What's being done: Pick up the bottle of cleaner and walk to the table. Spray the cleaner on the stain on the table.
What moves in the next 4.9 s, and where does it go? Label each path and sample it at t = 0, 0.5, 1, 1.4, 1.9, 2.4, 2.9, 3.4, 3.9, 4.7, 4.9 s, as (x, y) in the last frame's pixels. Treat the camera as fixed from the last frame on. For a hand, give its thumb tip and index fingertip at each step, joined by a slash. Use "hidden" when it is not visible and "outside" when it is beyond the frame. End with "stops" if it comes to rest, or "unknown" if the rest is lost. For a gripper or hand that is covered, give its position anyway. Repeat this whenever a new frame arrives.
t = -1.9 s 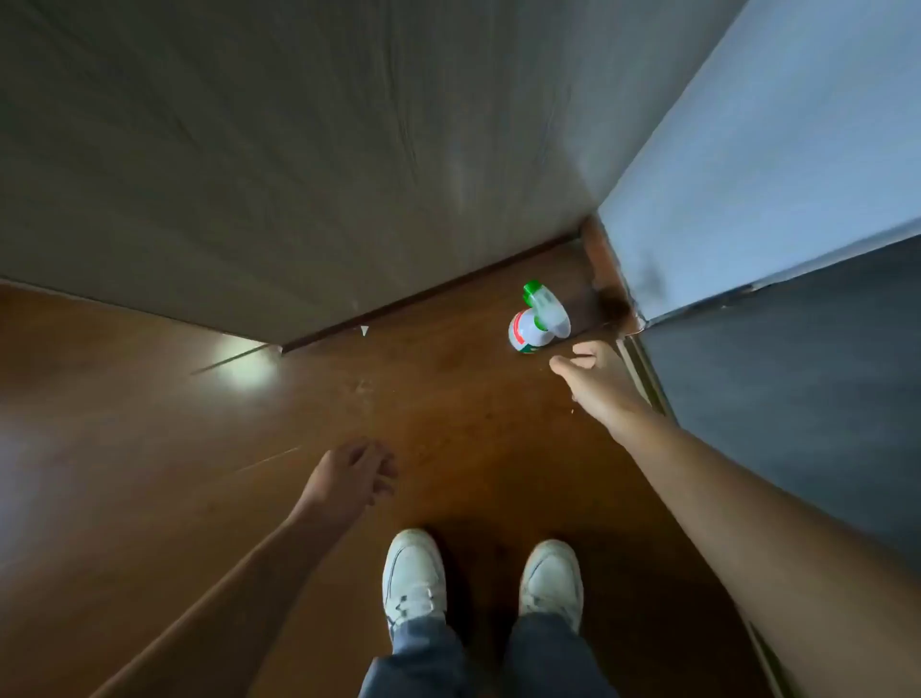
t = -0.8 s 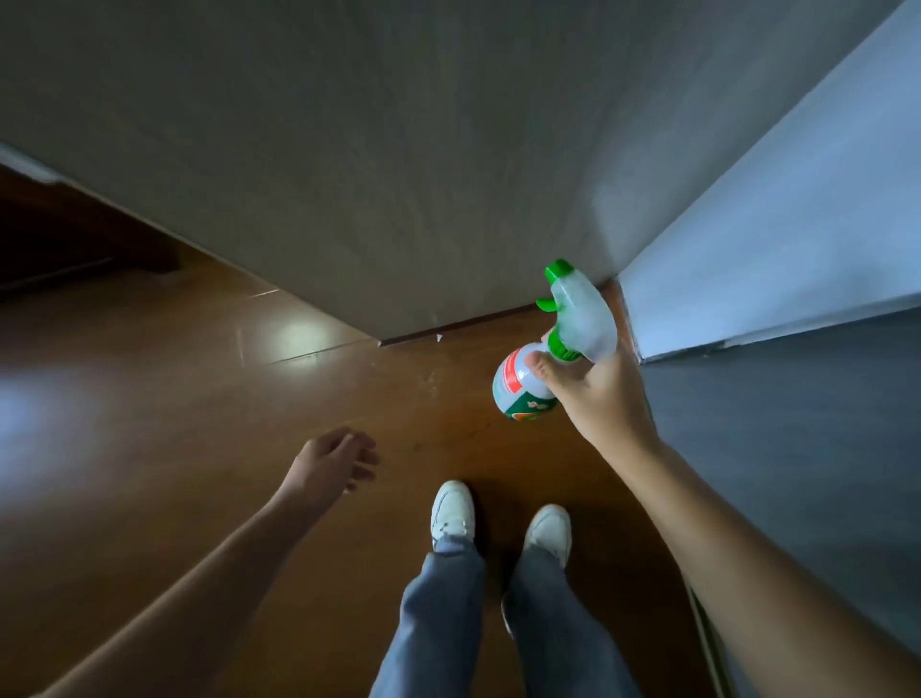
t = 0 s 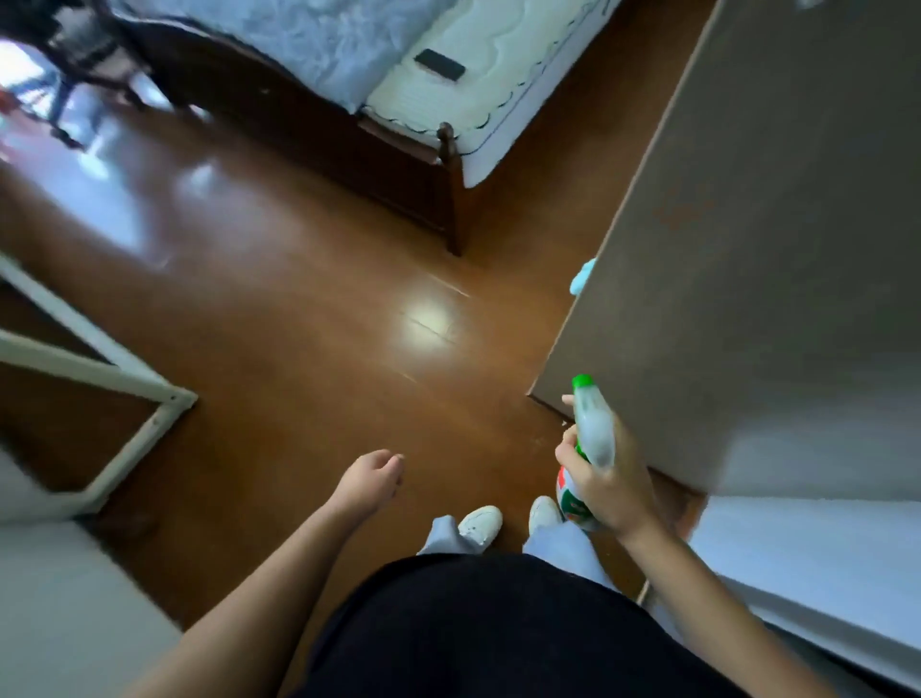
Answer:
white and green spray bottle: (584, 463) (409, 501) (276, 400) (203, 255) (61, 158) outside outside outside outside outside outside
left hand: (397, 457)/(402, 480) outside (211, 554)/(230, 553) (130, 436)/(149, 434) (83, 407)/(99, 405) outside outside/(0, 264) outside outside outside outside
right hand: (563, 448)/(571, 447) (382, 503)/(353, 497) (255, 401)/(230, 395) (182, 262)/(163, 254) (45, 173)/(17, 165) outside outside outside outside outside outside

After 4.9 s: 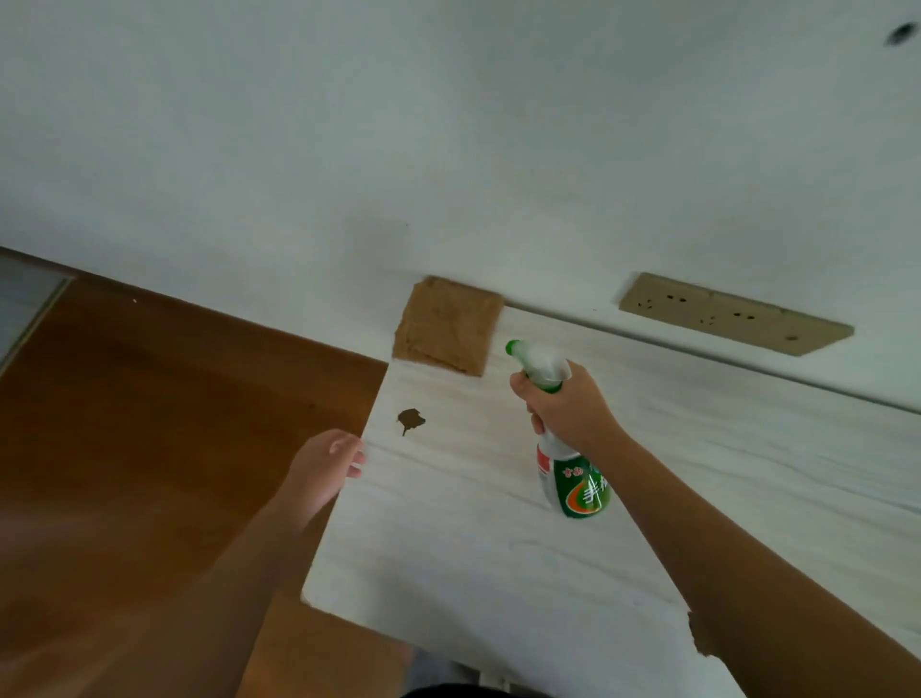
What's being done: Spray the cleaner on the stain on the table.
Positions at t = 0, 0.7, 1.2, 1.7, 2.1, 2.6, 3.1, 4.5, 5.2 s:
white and green spray bottle: (563, 449) (501, 391) (516, 389) (514, 394) (510, 393) (518, 388) (513, 390) (529, 416) (526, 410)
left hand: (358, 440)/(362, 449) (368, 414)/(373, 446) (366, 416)/(367, 458) (366, 416)/(369, 453) (388, 424)/(375, 393) (400, 455)/(376, 409) (400, 456)/(376, 409) (395, 455)/(376, 419) (406, 481)/(384, 441)
right hand: (512, 375)/(528, 387) (461, 334)/(475, 347) (477, 333)/(489, 342) (472, 334)/(485, 343) (463, 324)/(479, 333) (469, 321)/(486, 331) (459, 328)/(482, 334) (482, 353)/(493, 361) (477, 342)/(499, 351)

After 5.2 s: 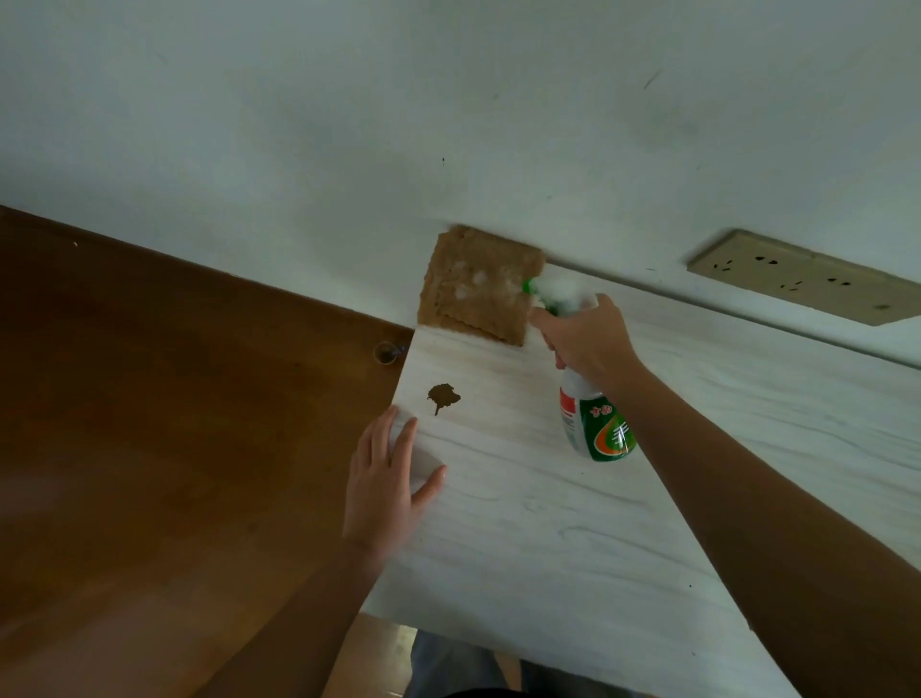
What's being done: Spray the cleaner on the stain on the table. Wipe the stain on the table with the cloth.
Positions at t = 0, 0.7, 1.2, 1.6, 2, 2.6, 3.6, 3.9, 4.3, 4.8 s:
white and green spray bottle: (589, 390) (615, 289) (629, 286) (624, 270) stops
brown cloth: (479, 285) (479, 285) (479, 285) (479, 285) (479, 285) (477, 281) (629, 558) (596, 593) (558, 479) (554, 445)
left hand: (442, 467)/(412, 421) (433, 452)/(408, 416) (442, 460)/(411, 418) (440, 466)/(410, 415) (439, 465)/(409, 417) (437, 467)/(409, 419) (431, 594)/(408, 546) (411, 595)/(398, 550) (398, 532)/(402, 487) (394, 535)/(404, 486)
right hand: (531, 309)/(552, 319) (599, 250)/(608, 266) (614, 290)/(658, 274) (599, 294)/(642, 266) (538, 345)/(556, 334) (498, 267)/(504, 265) (675, 562)/(635, 553) (645, 590)/(624, 569) (580, 467)/(573, 461) (547, 462)/(563, 434)

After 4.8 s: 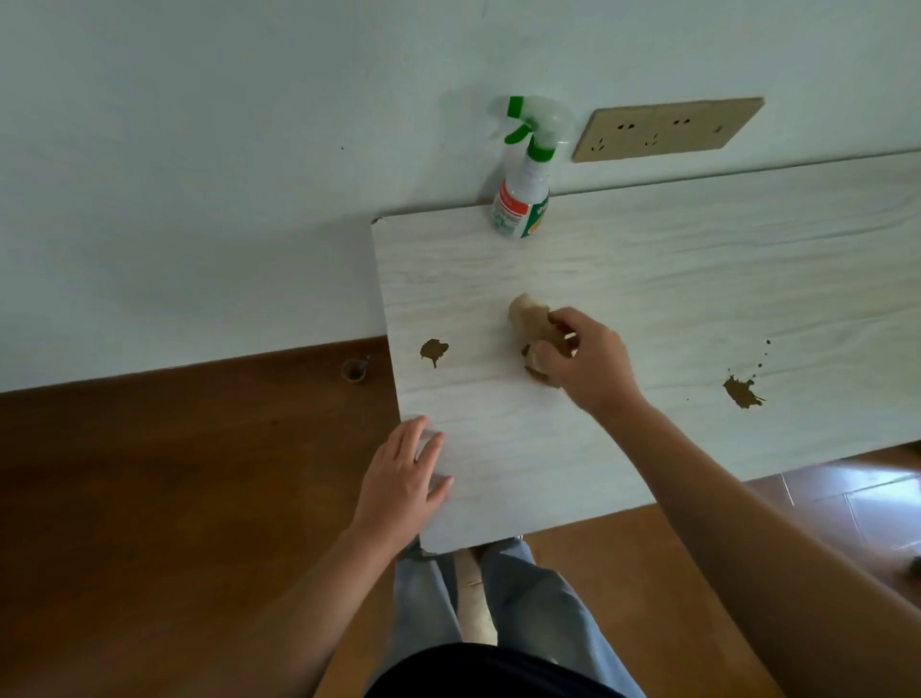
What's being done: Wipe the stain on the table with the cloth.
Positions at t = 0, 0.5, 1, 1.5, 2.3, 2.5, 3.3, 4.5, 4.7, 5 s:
brown cloth: (540, 338) (512, 411) (515, 338) (501, 301) (467, 264) (457, 243) (452, 331) (412, 313) (404, 252) (406, 271)
left hand: (449, 479)/(436, 438) (446, 476)/(433, 436) (455, 469)/(435, 434) (448, 432)/(421, 405) (447, 434)/(422, 404) (447, 433)/(422, 404) (452, 470)/(425, 438) stops
right hand: (541, 346)/(542, 321) (527, 407)/(521, 399) (522, 352)/(509, 312) (486, 321)/(478, 281) (461, 284)/(442, 252) (445, 260)/(434, 226) (437, 361)/(426, 327) (400, 340)/(380, 312) (385, 272)/(374, 244) (387, 294)/(377, 262)

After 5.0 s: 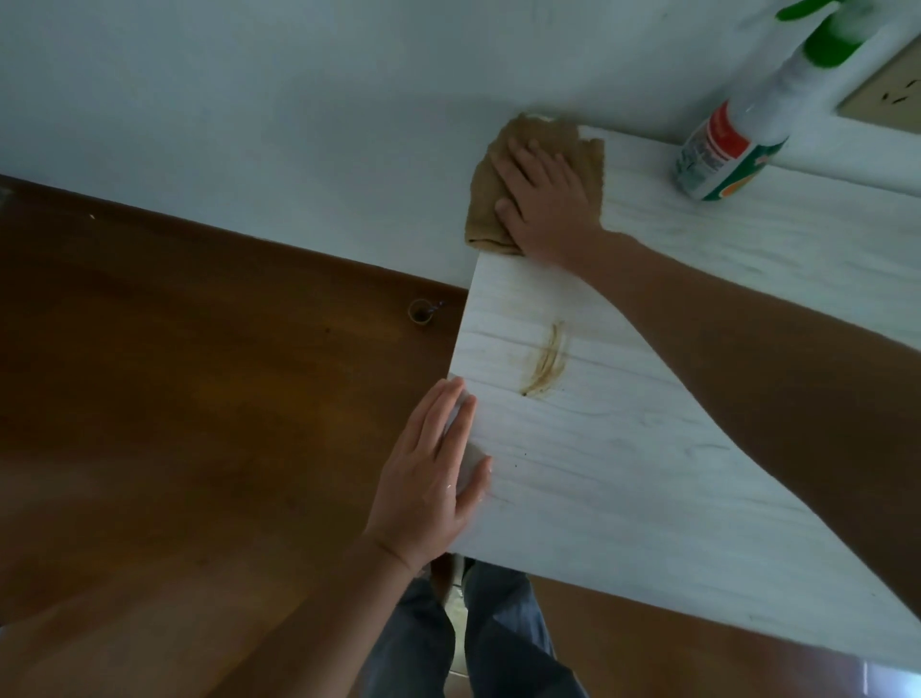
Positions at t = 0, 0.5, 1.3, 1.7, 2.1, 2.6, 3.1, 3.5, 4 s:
white and green spray bottle: (755, 115) (755, 115) (755, 115) (755, 115) (755, 115) (755, 115) (755, 115) (755, 115) (616, 89)
brown cloth: (534, 186) (505, 348) (567, 417) (631, 326) (572, 457) (674, 331) (671, 358) (664, 367) (664, 367)
left hand: (486, 454)/(465, 395) (479, 534)/(467, 475) (477, 531)/(469, 470) (480, 529)/(466, 467) (486, 527)/(465, 472) (492, 509)/(468, 458) (526, 412)/(503, 366) stops
right hand: (501, 203)/(502, 166) (465, 366)/(469, 306) (531, 439)/(543, 380) (591, 341)/(612, 290) (549, 503)/(532, 435) (631, 349)/(647, 294) (635, 382)/(640, 320) (722, 194)/(788, 168) (579, 164)/(628, 127)

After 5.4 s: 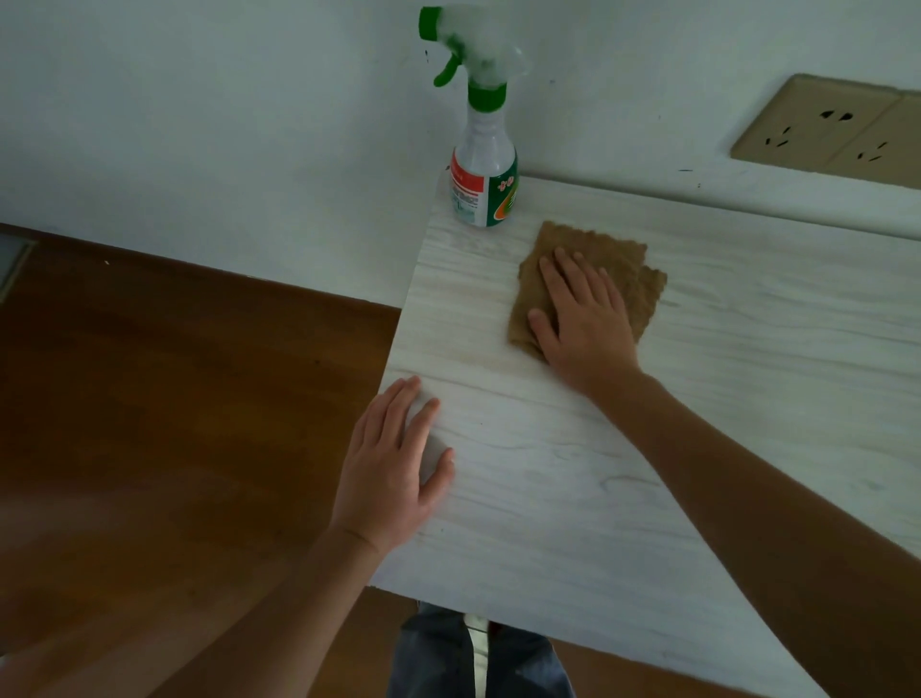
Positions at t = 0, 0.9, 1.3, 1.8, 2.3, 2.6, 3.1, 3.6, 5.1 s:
brown cloth: (586, 294) (587, 237) (620, 246) (745, 276) (553, 287) (692, 259) (645, 402) (473, 310) (465, 355)
left hand: (447, 448)/(429, 401) (447, 447)/(429, 402) (447, 449)/(431, 403) (447, 449)/(430, 404) (449, 448)/(431, 403) (448, 449)/(430, 403) (447, 447)/(428, 401) (438, 491)/(416, 443) (436, 489)/(414, 442)
right hand: (535, 308)/(550, 261) (538, 247)/(554, 205) (570, 254)/(588, 210) (690, 275)/(719, 236) (505, 309)/(518, 259) (641, 268)/(662, 224) (593, 422)/(611, 364) (425, 331)/(436, 281) (424, 382)/(427, 327)

